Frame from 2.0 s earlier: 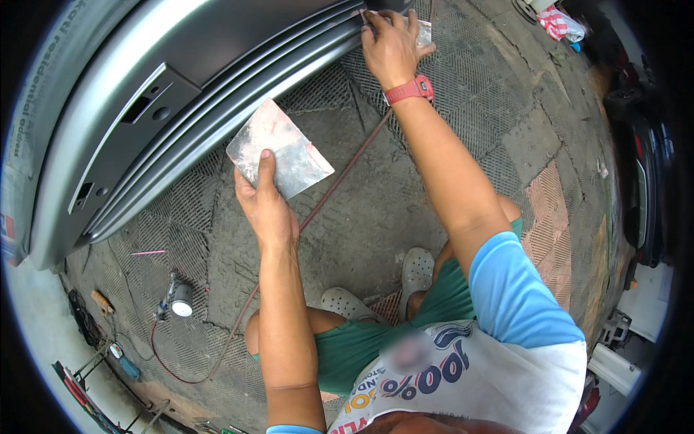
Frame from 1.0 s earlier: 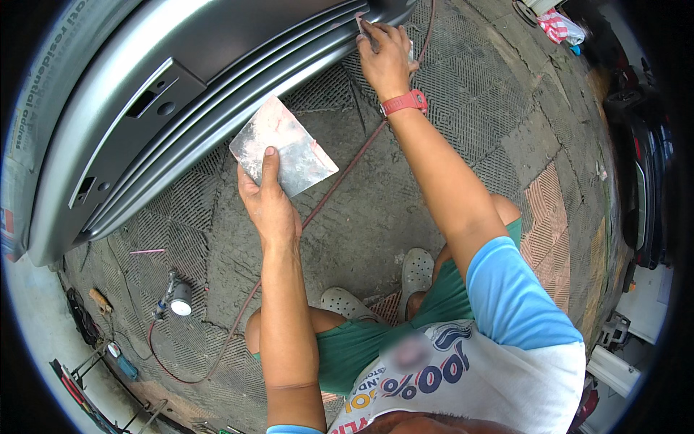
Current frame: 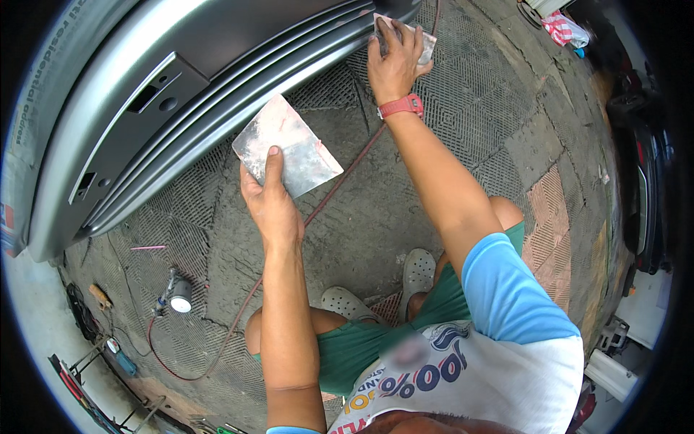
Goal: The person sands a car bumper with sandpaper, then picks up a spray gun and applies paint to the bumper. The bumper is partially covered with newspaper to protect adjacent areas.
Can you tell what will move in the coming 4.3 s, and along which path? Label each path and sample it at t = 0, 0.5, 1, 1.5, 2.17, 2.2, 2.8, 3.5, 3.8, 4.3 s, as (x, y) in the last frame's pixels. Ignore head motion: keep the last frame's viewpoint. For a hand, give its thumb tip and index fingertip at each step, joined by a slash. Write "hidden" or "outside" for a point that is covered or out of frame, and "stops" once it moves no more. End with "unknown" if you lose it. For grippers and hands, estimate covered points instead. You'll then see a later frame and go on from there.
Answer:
metal putty spreader with pink filler: (287, 146) (291, 145) (290, 145) (287, 143) (306, 154) (317, 159) outside hidden hidden hidden
metal putty spreader with pink filler: (406, 39) (404, 26) (407, 33) (377, 101) (369, 196) (369, 212) hidden hidden hidden hidden
left hand: (273, 148)/(267, 138) (275, 146)/(271, 136) (275, 148)/(270, 138) (274, 144)/(269, 133) (297, 159)/(291, 149) (307, 163)/(301, 154) unknown
right hand: (372, 41)/(377, 24) (372, 35)/(368, 18) (375, 28)/(379, 15) (389, 90)/(380, 83) (400, 217)/(351, 208) (402, 228)/(349, 220) unknown

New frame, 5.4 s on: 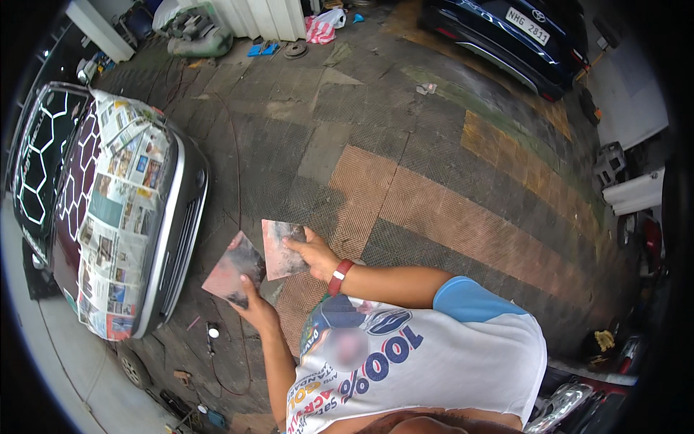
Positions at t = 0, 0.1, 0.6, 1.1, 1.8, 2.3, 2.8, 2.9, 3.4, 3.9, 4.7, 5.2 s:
metal putty spreader with pink filler: (234, 270) (243, 265) (252, 263) (258, 296) (229, 362) (234, 422) outside outside outside outside outside (108, 402)
metal putty spreader with pink filler: (284, 248) (284, 244) (281, 235) (258, 261) (218, 344) (216, 407) outside outside (164, 421) (164, 429) (130, 415) (112, 393)
left hand: (243, 277)/(226, 274) (253, 273)/(233, 269) (276, 269)/(256, 261) (275, 284)/(256, 272) (229, 361)/(217, 354) (229, 419)/(230, 413) outside outside outside outside outside (110, 404)/(111, 402)
right hand: (283, 238)/(285, 232) (283, 235)/(284, 230) (279, 228)/(279, 215) (256, 245)/(247, 232) (212, 344)/(204, 333) (213, 409)/(208, 402) outside/(222, 433) outside (161, 421)/(162, 419) (162, 430)/(161, 427) (126, 412)/(127, 411) (106, 387)/(108, 385)

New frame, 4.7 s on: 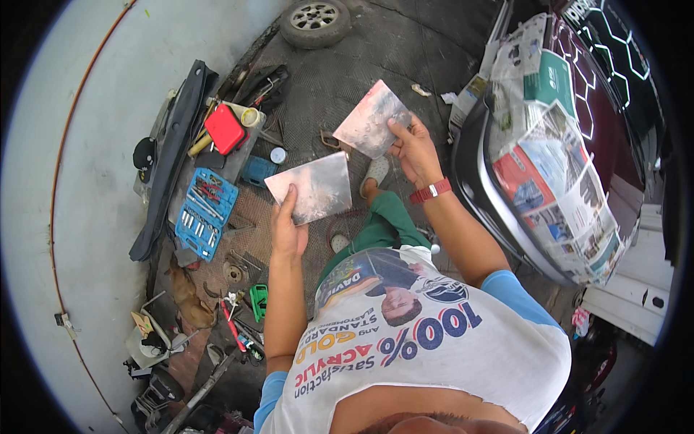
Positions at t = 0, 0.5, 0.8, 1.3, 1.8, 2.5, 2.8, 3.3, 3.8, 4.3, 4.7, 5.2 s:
metal putty spreader with pink filler: (311, 188) (374, 20) (397, 8) outside outside outside outside outside outside outside outside outside
metal putty spreader with pink filler: (372, 119) (396, 48) (435, 10) outside outside outside outside outside outside outside outside outside
left hand: (294, 186)/(300, 174) (380, 33)/(369, 27) (403, 15)/(387, 0) outside outside outside outside outside outside outside outside outside
right hand: (391, 121)/(386, 115) (417, 44)/(415, 46) (439, 3)/(443, 6) outside outside outside outside outside outside outside outside outside

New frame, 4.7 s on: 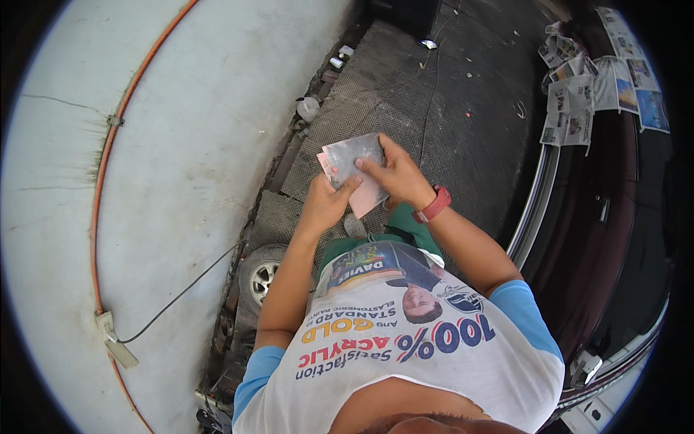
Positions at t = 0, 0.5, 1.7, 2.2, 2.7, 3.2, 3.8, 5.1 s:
metal putty spreader with pink filler: (324, 165) (351, 110) (417, 21) outside (522, 6) (542, 10) outside outside
metal putty spreader with pink filler: (357, 173) (402, 59) (447, 17) (491, 9) (533, 23) (553, 23) outside outside
left hand: (359, 177)/(359, 172) (346, 104)/(341, 104) (409, 10)/(407, 18) outside (526, 7)/(522, 10) (546, 13)/(543, 15) outside/(539, 3) outside
right hand: (364, 159)/(367, 146) (405, 51)/(400, 50) (456, 18)/(451, 15) (504, 14)/(502, 16) (537, 21)/(538, 25) (554, 20)/(554, 22) outside outside

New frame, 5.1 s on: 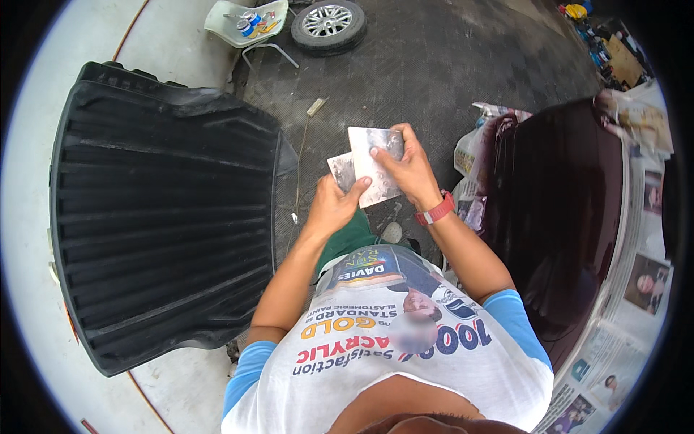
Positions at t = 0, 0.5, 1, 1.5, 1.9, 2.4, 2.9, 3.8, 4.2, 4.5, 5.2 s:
metal putty spreader with pink filler: (342, 170) (327, 53) (283, 30) (285, 12) (296, 13) (232, 31) (228, 71) hidden hidden hidden hidden
metal putty spreader with pink filler: (376, 163) (334, 88) (322, 12) (305, 5) outside (242, 4) (250, 43) (284, 32) (280, 38) (280, 37) hidden
left hand: (368, 180)/(366, 176) (315, 74)/(325, 69) (283, 32)/(287, 33) (301, 6)/(300, 12) (296, 10)/(295, 14) (240, 31)/(243, 33) (231, 65)/(232, 75) (362, 102)/(365, 109) (310, 48)/(307, 61) (319, 43)/(322, 58) (430, 96)/(435, 101)
right hand: (373, 150)/(385, 138) (331, 74)/(336, 73) (319, 2)/(322, 6) outside outside outside (245, 33)/(244, 34) (287, 27)/(290, 27) (283, 32)/(283, 35) (293, 39)/(294, 43) (291, 83)/(286, 87)

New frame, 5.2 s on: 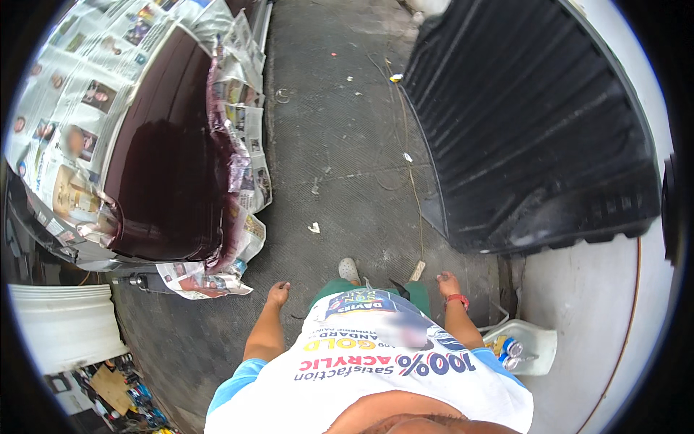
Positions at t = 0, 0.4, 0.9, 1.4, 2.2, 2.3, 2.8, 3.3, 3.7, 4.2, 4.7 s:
left hand: (289, 283)/(285, 283) (289, 268)/(288, 271) (284, 174)/(281, 179) (287, 125)/(287, 135) (284, 38)/(282, 45) (284, 34)/(283, 40) (282, 25)/(281, 31) outside outside outside outside
right hand: (438, 276)/(443, 271) (410, 250)/(414, 247) (406, 179)/(405, 186) (386, 68)/(389, 68) (371, 43)/(374, 47) (360, 19)/(364, 23) outside (345, 4)/(348, 7) outside outside outside

